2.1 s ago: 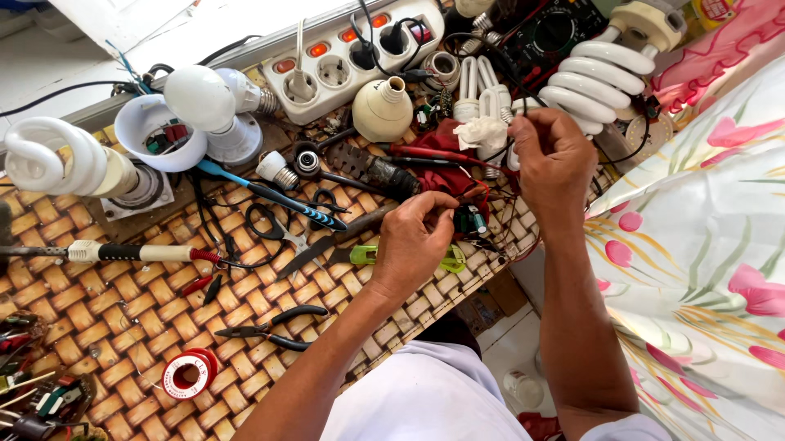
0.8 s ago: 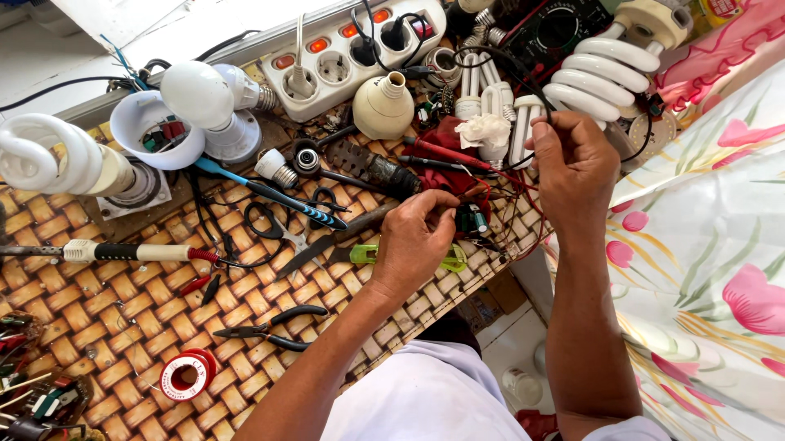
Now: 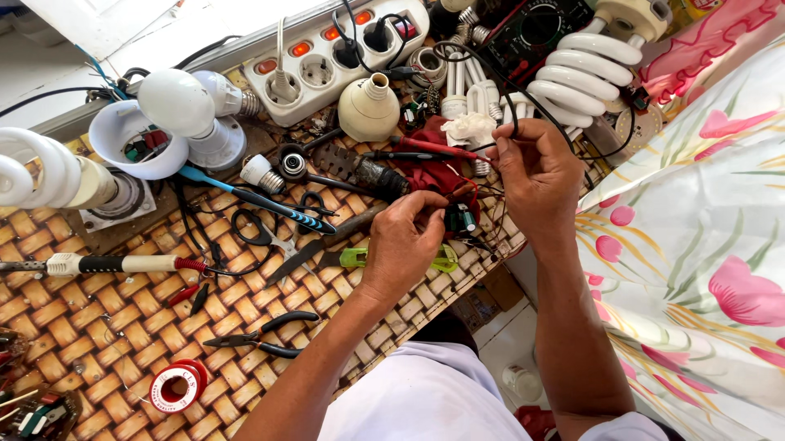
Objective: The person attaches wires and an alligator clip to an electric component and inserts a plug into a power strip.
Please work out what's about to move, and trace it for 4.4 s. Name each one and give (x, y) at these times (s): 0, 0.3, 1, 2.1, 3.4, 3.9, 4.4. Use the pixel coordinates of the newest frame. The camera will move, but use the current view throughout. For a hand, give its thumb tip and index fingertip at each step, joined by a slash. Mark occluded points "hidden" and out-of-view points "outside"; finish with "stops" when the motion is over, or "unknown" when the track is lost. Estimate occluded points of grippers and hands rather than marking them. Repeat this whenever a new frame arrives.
black power cord with plug: (521, 93) (525, 93) (521, 89) (535, 101) (548, 122) (562, 110) (606, 86)
left hand: (439, 214)/(446, 205) (438, 214)/(446, 204) (441, 214)/(447, 205) (448, 174)/(453, 149) (504, 175)/(509, 169) (501, 172)/(505, 164) (503, 165)/(509, 157)
right hand: (503, 137)/(501, 133) (500, 135)/(497, 133) (572, 146)/(566, 136) (568, 139)/(563, 133) (581, 178)/(587, 168) (605, 169)/(608, 162) (650, 157)/(652, 145)

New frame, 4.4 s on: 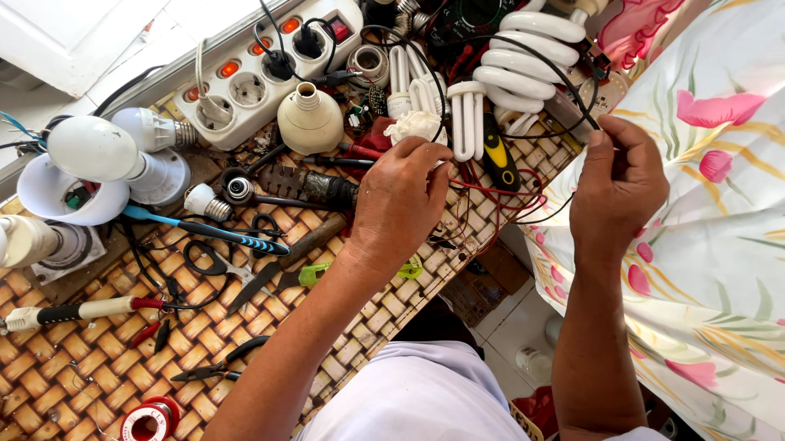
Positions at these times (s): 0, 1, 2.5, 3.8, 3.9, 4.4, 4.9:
black power cord with plug: (546, 64) (557, 97) (486, 31) (649, 59) (633, 65) (587, 80) (517, 156)
left hand: (443, 164)/(449, 155) (528, 110)/(528, 95) (555, 58)/(559, 59) (412, 25)/outside (405, 3)/outside outside outside
right hand: (602, 135)/(603, 122) (549, 117)/(586, 91) (581, 113)/(590, 92) (686, 183)/(658, 173) (674, 196)/(662, 178) (723, 226)/(716, 202) (662, 159)/(667, 113)

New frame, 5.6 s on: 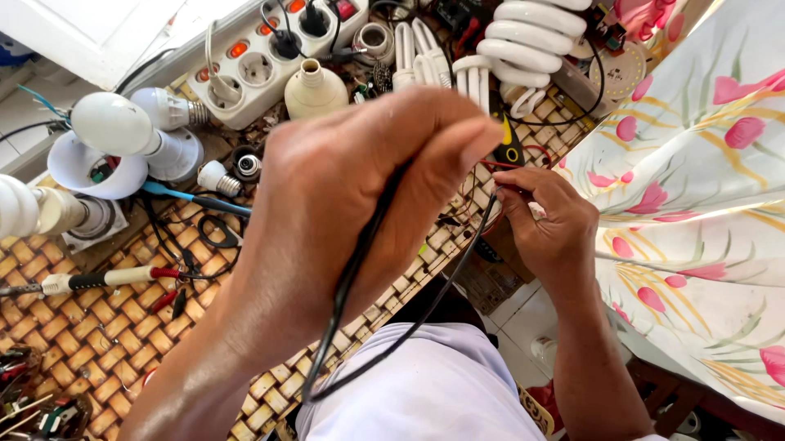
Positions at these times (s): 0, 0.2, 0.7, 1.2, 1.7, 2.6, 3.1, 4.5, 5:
black power cord with plug: (313, 394) (328, 402) (415, 406) (454, 402) (459, 402) (463, 405) (467, 407) (462, 323) (457, 305)
red alligator clip lead: (508, 190) (508, 189) (497, 190) (476, 200) (469, 203) (463, 199) (461, 201) (442, 184) (441, 193)
left hand: (484, 132)/(481, 144) (437, 184)/(440, 181) (406, 200)/(428, 175) (441, 213)/(420, 208) (440, 204)/(427, 208) (440, 204)/(431, 207) (439, 203)/(431, 209) (375, 159)/(386, 152) (360, 147)/(371, 144)
right hand: (503, 187)/(502, 178) (503, 186)/(503, 176) (492, 190)/(488, 178) (477, 200)/(475, 190) (476, 194)/(469, 194) (468, 190)/(466, 199) (464, 191)/(462, 199) (436, 155)/(420, 148) (415, 164)/(411, 151)

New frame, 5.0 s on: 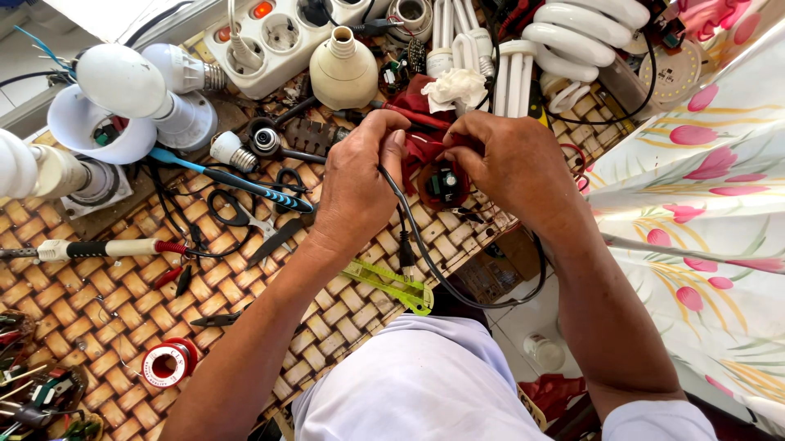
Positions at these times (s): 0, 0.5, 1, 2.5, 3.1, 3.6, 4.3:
black power cord with plug: (485, 305) (477, 326) (447, 332) (458, 336) (421, 339) (442, 380) (676, 225)
red alligator clip lead: (476, 185) (473, 194) (460, 174) (460, 147) (469, 138) (469, 154) (469, 178)
small round circuit board with wires: (443, 184) (432, 178) (425, 191) (427, 188) stops
left hand: (396, 128)/(408, 125) (433, 142)/(430, 133) (444, 145)/(444, 138) (442, 148)/(444, 134) (404, 156)/(418, 149) (498, 192)/(544, 192) (402, 191)/(399, 174)
right hand: (451, 151)/(449, 137) (456, 156)/(456, 147) (446, 164)/(449, 159) (460, 148)/(458, 137) (471, 143)/(473, 120) (457, 204)/(475, 249) (499, 56)/(483, 59)

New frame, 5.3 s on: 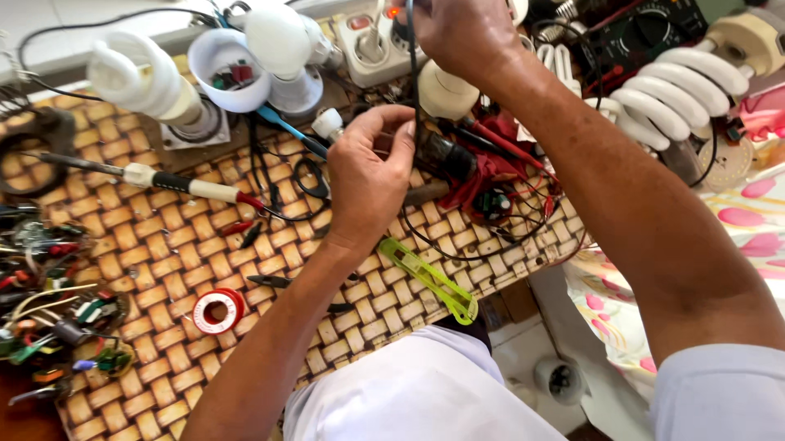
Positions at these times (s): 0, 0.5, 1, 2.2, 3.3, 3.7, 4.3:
black power cord with plug: hidden hidden (402, 174) (405, 164) (406, 155) (408, 157) (404, 171)

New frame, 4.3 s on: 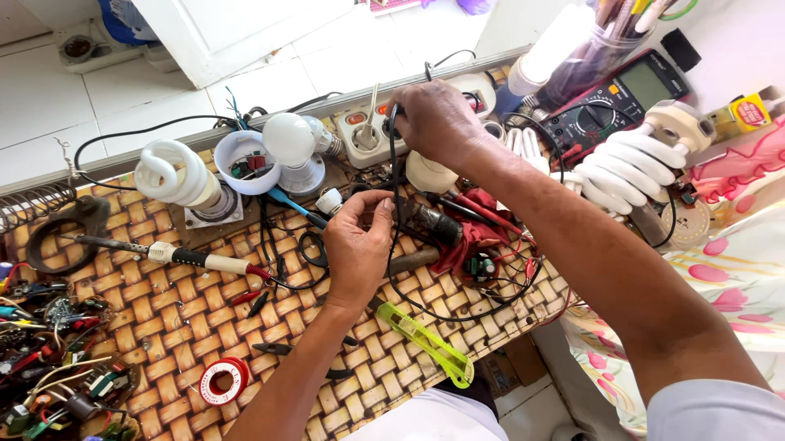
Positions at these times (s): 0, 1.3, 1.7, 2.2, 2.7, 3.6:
black power cord with plug: (391, 245) (400, 259) (403, 275) (538, 358) (624, 420) (624, 420)
left hand: (386, 201)/(393, 199) (389, 195)/(395, 191) (385, 191)/(392, 185) (390, 172)/(394, 165) (591, 211)/(596, 207) (670, 233)/(672, 234)
right hand: (401, 116)/(392, 118) (401, 118)/(387, 125) (400, 109)/(399, 111) (420, 184)/(419, 176) (753, 221)/(747, 204) outside

